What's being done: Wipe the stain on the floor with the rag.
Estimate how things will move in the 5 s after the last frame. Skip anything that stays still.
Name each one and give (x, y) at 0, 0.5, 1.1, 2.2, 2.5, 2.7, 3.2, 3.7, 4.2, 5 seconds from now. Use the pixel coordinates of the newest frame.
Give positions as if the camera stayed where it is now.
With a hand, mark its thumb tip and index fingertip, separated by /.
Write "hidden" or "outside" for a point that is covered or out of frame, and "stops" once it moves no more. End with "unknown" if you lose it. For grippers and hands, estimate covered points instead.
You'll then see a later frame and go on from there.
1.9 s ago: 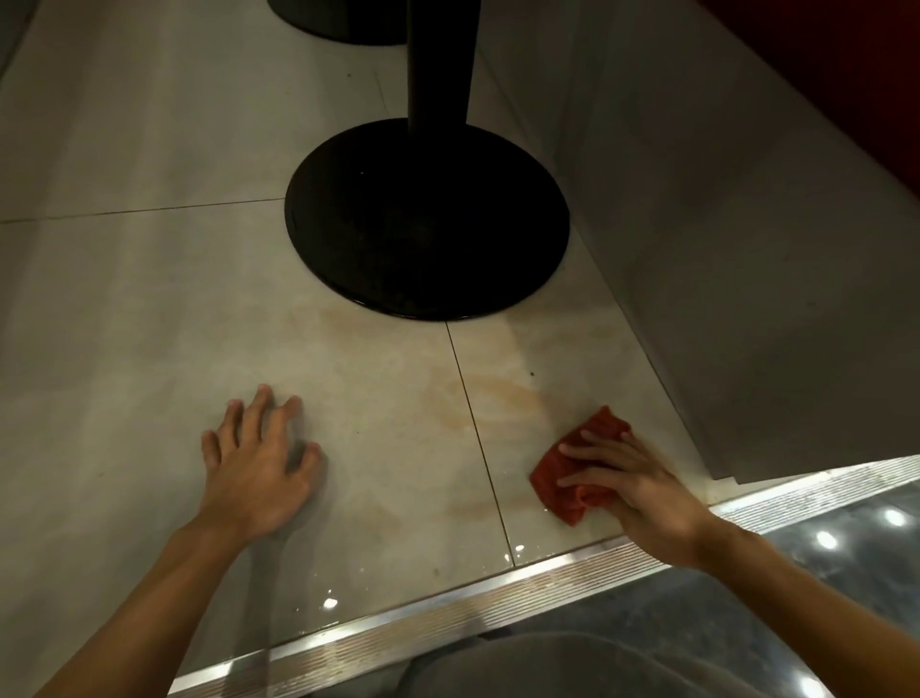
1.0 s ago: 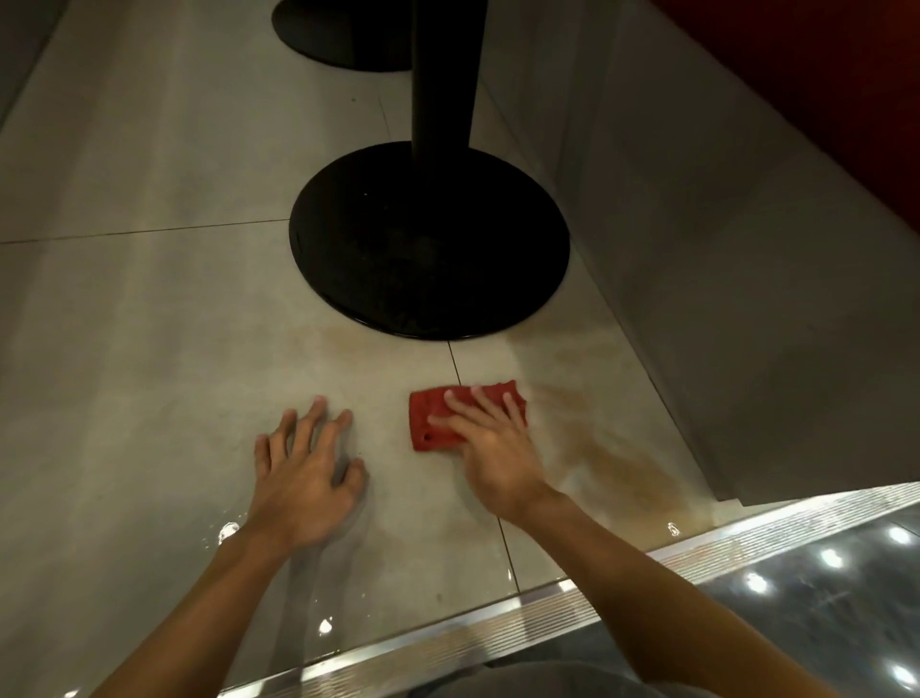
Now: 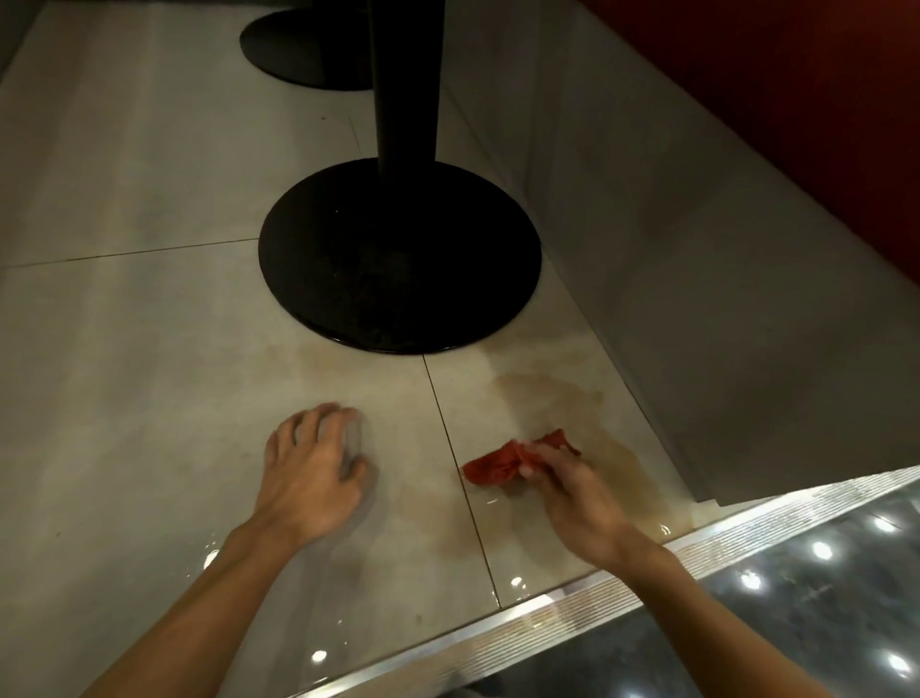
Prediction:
red rag: (515, 461) (553, 298) (524, 327) (546, 301) (518, 341) (505, 364) (541, 318) (557, 351) (622, 468) (652, 505)
left hand: (364, 456)/(354, 411) (437, 364)/(432, 319) (440, 361)/(434, 316) (419, 357)/(432, 316) (420, 359)/(434, 317) (420, 360)/(432, 317) (422, 360)/(434, 317) (421, 362)/(433, 319) (418, 363)/(432, 321) (410, 433)/(411, 391)
right hand: (522, 465)/(503, 459) (575, 324)/(560, 290) (513, 352)/(518, 318) (540, 308)/(540, 291) (513, 362)/(512, 327) (522, 385)/(497, 333) (543, 342)/(527, 318) (579, 381)/(552, 348) (607, 499)/(606, 469) (650, 523)/(642, 495)

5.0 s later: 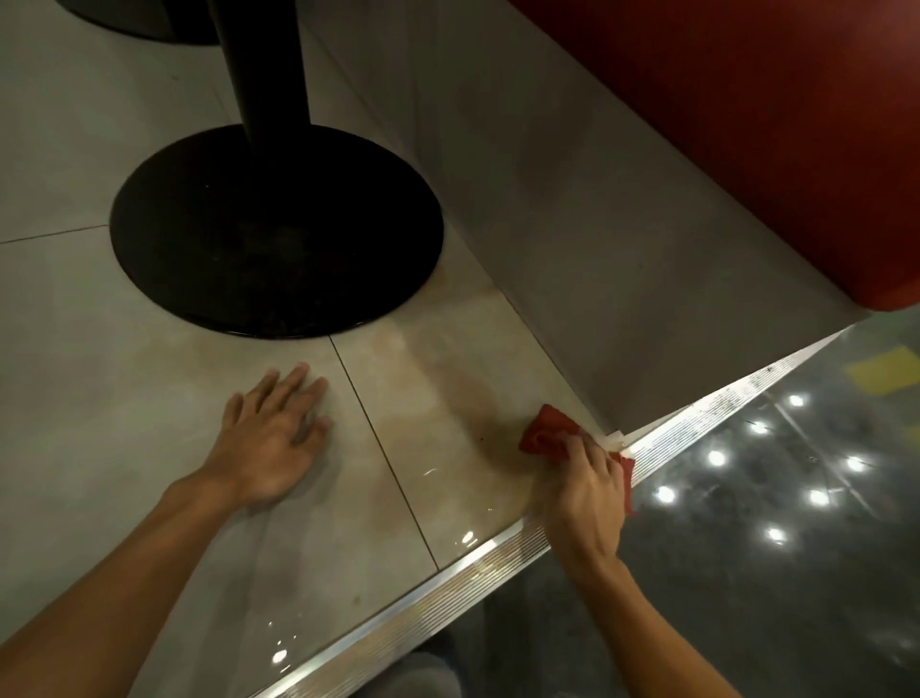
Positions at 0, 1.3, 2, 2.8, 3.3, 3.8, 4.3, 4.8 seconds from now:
red rag: (566, 445) (470, 395) (483, 453) (528, 455) (442, 296) (386, 324) (399, 436) (451, 261)
left hand: (324, 418)/(320, 375) (323, 414)/(321, 375) (322, 417)/(320, 375) (322, 418)/(321, 375) (300, 394)/(279, 346) (302, 395)/(279, 344) (296, 405)/(276, 353) (321, 338)/(304, 291)
right hand: (566, 461)/(558, 438) (444, 412)/(440, 389) (451, 463)/(480, 417) (526, 468)/(522, 425) (438, 299)/(455, 279) (364, 328)/(393, 299) (395, 449)/(387, 409) (460, 270)/(463, 244)

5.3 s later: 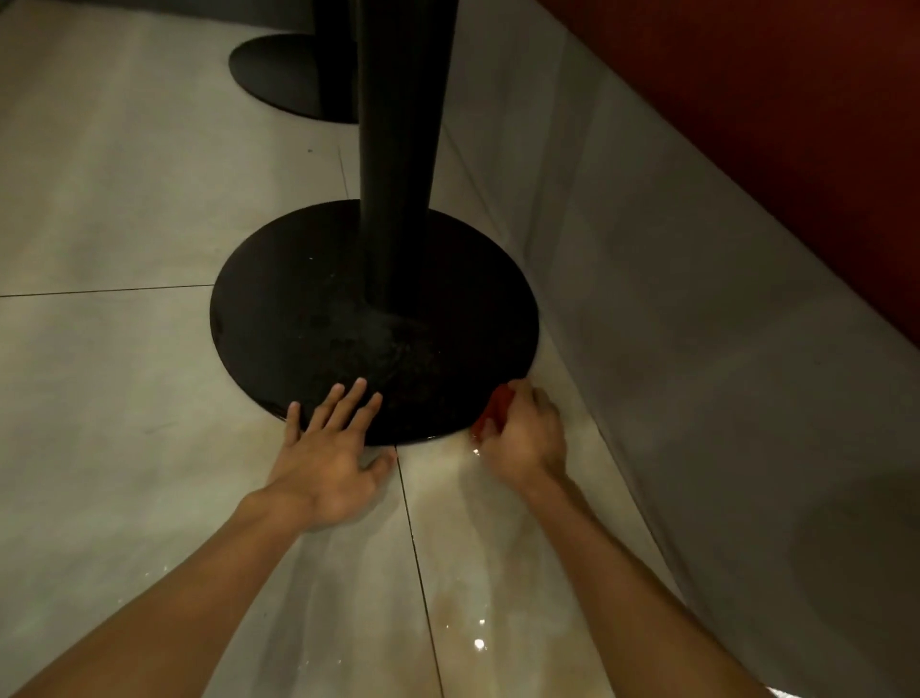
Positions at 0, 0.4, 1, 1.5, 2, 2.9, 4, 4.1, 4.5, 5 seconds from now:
red rag: (496, 410) (429, 463) (514, 436) (560, 369) (481, 422) (443, 597) outside outside outside (477, 576)
left hand: (392, 443)/(378, 386) (380, 438)/(378, 386) (364, 449)/(368, 398) (318, 520)/(291, 454) (319, 523)/(298, 456) (308, 540)/(300, 476) (270, 617)/(270, 547) (271, 616)/(269, 546) (269, 630)/(269, 547) (345, 615)/(338, 539)
right hand: (489, 423)/(510, 385) (427, 456)/(449, 414) (525, 462)/(515, 400) (574, 386)/(584, 375) (483, 449)/(498, 406) (471, 609)/(433, 574) outside outside outside (519, 597)/(468, 577)

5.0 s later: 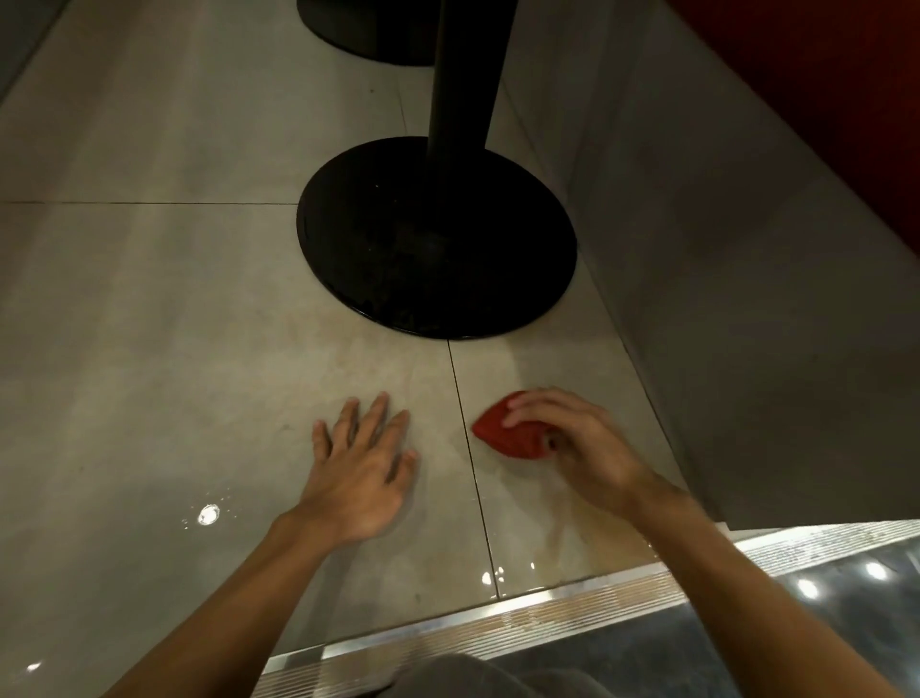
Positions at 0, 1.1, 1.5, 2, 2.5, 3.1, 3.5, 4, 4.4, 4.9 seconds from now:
red rag: (515, 427) (632, 532) (549, 510) (635, 558) (487, 412) (333, 318) (513, 363) (429, 353) (324, 307) (413, 326)
left hand: (412, 448)/(404, 402) (414, 449)/(406, 402) (412, 449)/(404, 402) (410, 451)/(406, 403) (313, 398)/(297, 361) (299, 393)/(281, 355) stops
right hand: (547, 447)/(508, 425) (650, 584)/(609, 544) (549, 550)/(519, 519) (623, 579)/(612, 586) (512, 420)/(476, 399) (339, 346)/(301, 324) (534, 405)/(500, 362) (430, 367)/(412, 336) (333, 327)/(331, 302) (424, 339)/(406, 311)

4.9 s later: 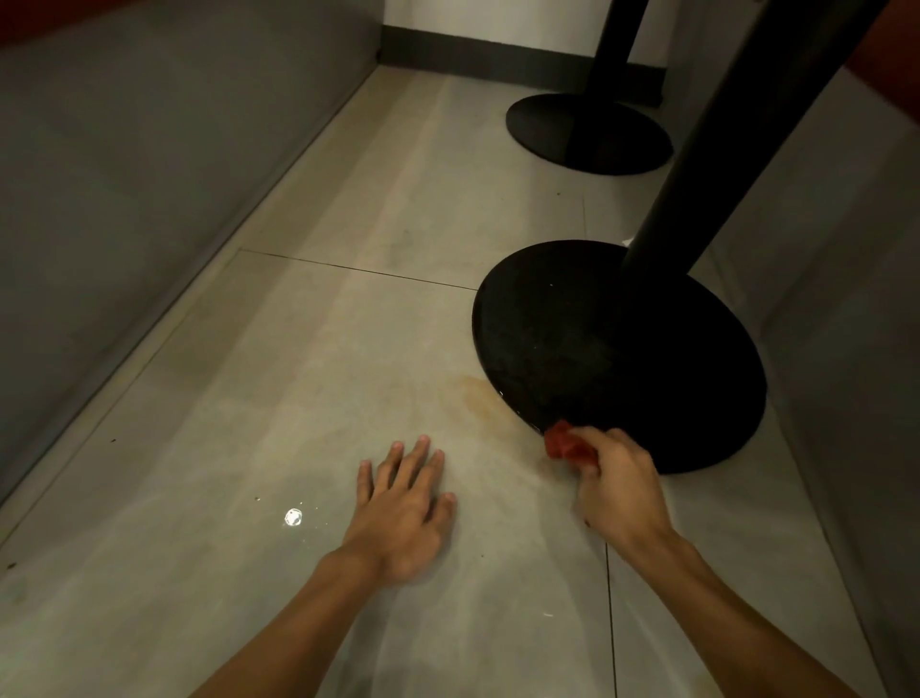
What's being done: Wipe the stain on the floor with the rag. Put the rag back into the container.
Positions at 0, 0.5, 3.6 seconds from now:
red rag: (571, 445) (437, 371) hidden
right hand: (581, 462)/(567, 427) (446, 399)/(413, 364) unknown

